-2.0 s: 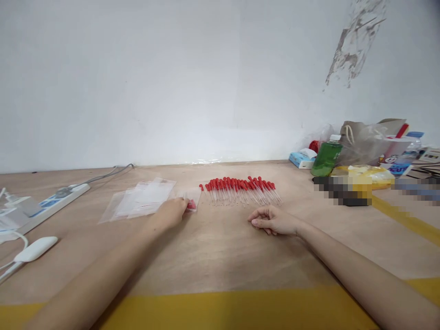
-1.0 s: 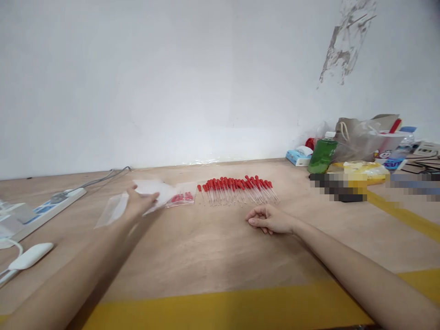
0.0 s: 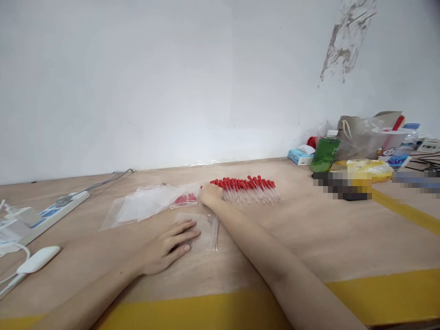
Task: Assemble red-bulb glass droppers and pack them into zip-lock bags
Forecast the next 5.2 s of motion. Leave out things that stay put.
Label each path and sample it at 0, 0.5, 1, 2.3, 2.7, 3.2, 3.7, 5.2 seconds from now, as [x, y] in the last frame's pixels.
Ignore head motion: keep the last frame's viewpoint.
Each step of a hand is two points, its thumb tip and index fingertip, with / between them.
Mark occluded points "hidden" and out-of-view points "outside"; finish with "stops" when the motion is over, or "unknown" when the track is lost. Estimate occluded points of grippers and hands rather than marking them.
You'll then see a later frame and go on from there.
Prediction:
clear zip-lock bag: [195, 232] [217, 228] [233, 225] stops
red-bulb glass dropper: [202, 193] [245, 189] [266, 202] [237, 227] stops
red-bulb glass dropper: hidden hidden hidden hidden [252, 191] [259, 191] [264, 205] [234, 220]
left hand: [187, 245]/[200, 232] [216, 250]/[226, 232] [225, 235]/[231, 221] [229, 237]/[237, 223] [224, 234]/[230, 227] stops
right hand: [198, 195]/[200, 195] [239, 189]/[242, 183] [261, 200]/[273, 189] [252, 227]/[250, 214] [251, 193]/[250, 190] [258, 188]/[261, 172] [263, 201]/[271, 197] [253, 185]/[253, 183]

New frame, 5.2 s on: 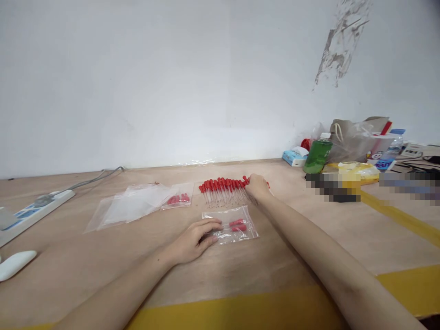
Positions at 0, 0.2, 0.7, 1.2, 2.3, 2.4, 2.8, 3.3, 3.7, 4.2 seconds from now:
red-bulb glass dropper: [249, 188] [248, 188] [266, 198] [244, 216] [227, 221] stops
red-bulb glass dropper: hidden hidden hidden hidden [263, 193] [261, 191] [259, 191] [262, 195] [261, 205] [261, 207]
right hand: [248, 186]/[247, 184] [246, 185]/[248, 180] [261, 194]/[271, 180] [252, 213]/[249, 212] [257, 192]/[257, 192] [254, 187]/[256, 188] [251, 186]/[254, 185] [258, 188]/[265, 180] [258, 201]/[266, 194] [261, 201]/[266, 199]

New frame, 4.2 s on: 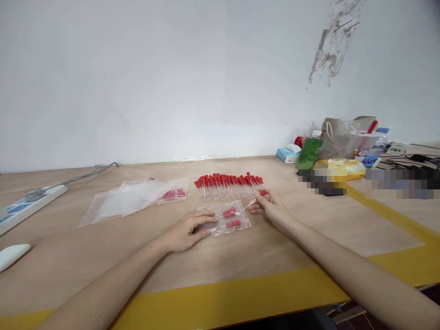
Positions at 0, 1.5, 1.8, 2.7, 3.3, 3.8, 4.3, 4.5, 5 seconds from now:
red-bulb glass dropper: [254, 200] [226, 216] [223, 217] [223, 217] [223, 217] hidden hidden hidden hidden
red-bulb glass dropper: hidden hidden [257, 189] [263, 182] [245, 200] [228, 211] [221, 212] [222, 213] hidden
left hand: [211, 231]/[220, 221] [211, 232]/[219, 218] [211, 232]/[219, 218] [211, 232]/[219, 219] [210, 232]/[211, 202] [211, 232]/[214, 204] [211, 231]/[217, 214] [210, 234]/[219, 218] [203, 212]/[196, 198]
right hand: [254, 195]/[259, 193] [240, 217]/[237, 217] [253, 189]/[253, 189] [258, 174]/[263, 170] [251, 193]/[254, 193] [234, 208]/[231, 210] [234, 209]/[232, 212] [241, 199]/[240, 204] [236, 204]/[231, 202]

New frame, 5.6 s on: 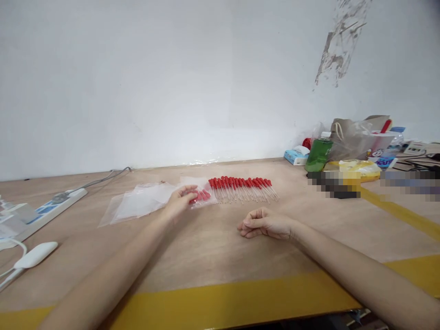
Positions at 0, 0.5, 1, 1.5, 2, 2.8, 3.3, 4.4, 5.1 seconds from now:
clear zip-lock bag: [197, 192] [188, 192] stops
clear zip-lock bag: [153, 195] [153, 195] [156, 194] [212, 228] [222, 230] [225, 226] [225, 222] [234, 221] [234, 223]
red-bulb glass dropper: hidden hidden hidden [259, 187] [254, 187] [257, 205] [244, 215] [234, 229] [234, 229]
left hand: [199, 195]/[198, 188] [175, 186]/[171, 182] [164, 190]/[164, 196] [230, 220]/[229, 206] [224, 240]/[230, 221] [217, 238]/[227, 225] [220, 236]/[227, 214] [217, 234]/[224, 223] [216, 233]/[224, 224]
right hand: [245, 225]/[246, 228] [250, 228]/[248, 228] [249, 224]/[248, 226] [256, 186]/[255, 187] [251, 187]/[251, 186] [255, 200]/[263, 193] [250, 215]/[252, 213] [253, 210]/[253, 214] [261, 189]/[264, 178]

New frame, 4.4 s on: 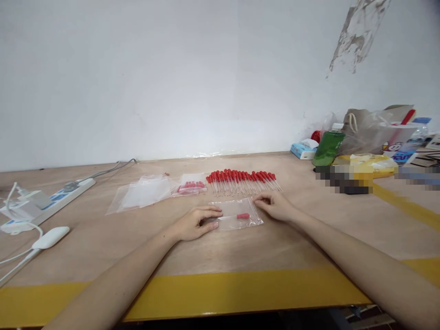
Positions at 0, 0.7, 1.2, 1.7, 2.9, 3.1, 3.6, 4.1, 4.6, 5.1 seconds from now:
red-bulb glass dropper: hidden [268, 181] [265, 195] [248, 209] [236, 217] [236, 217] [236, 217] [236, 217] hidden hidden
red-bulb glass dropper: hidden hidden hidden hidden hidden [260, 181] [252, 206] [246, 207] [234, 214] [234, 213]
left hand: [218, 225]/[226, 215] [218, 224]/[226, 216] [218, 223]/[226, 215] [218, 223]/[225, 209] [218, 223]/[226, 215] [218, 224]/[226, 215] [218, 223]/[224, 206] [218, 224]/[224, 206] [219, 223]/[226, 209] [219, 224]/[227, 213]
right hand: [256, 203]/[255, 207] [265, 183]/[268, 171] [261, 194]/[271, 185] [256, 212]/[255, 208] unknown

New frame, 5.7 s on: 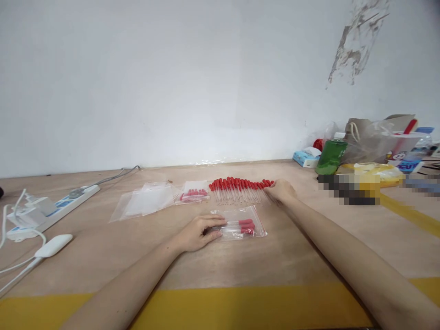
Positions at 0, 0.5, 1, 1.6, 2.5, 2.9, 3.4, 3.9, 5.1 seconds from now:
red-bulb glass dropper: [271, 191] [272, 187] [271, 205] [253, 213] [234, 213] stops
red-bulb glass dropper: hidden hidden hidden hidden [281, 191] [277, 190] [276, 184] [263, 203] [246, 213]
right hand: [265, 189]/[271, 191] [267, 187]/[270, 185] [270, 199]/[276, 200] [260, 213]/[262, 209] [276, 190]/[277, 190] [269, 191]/[274, 194] [271, 182]/[274, 182] [261, 200]/[271, 194] [257, 213]/[259, 208]

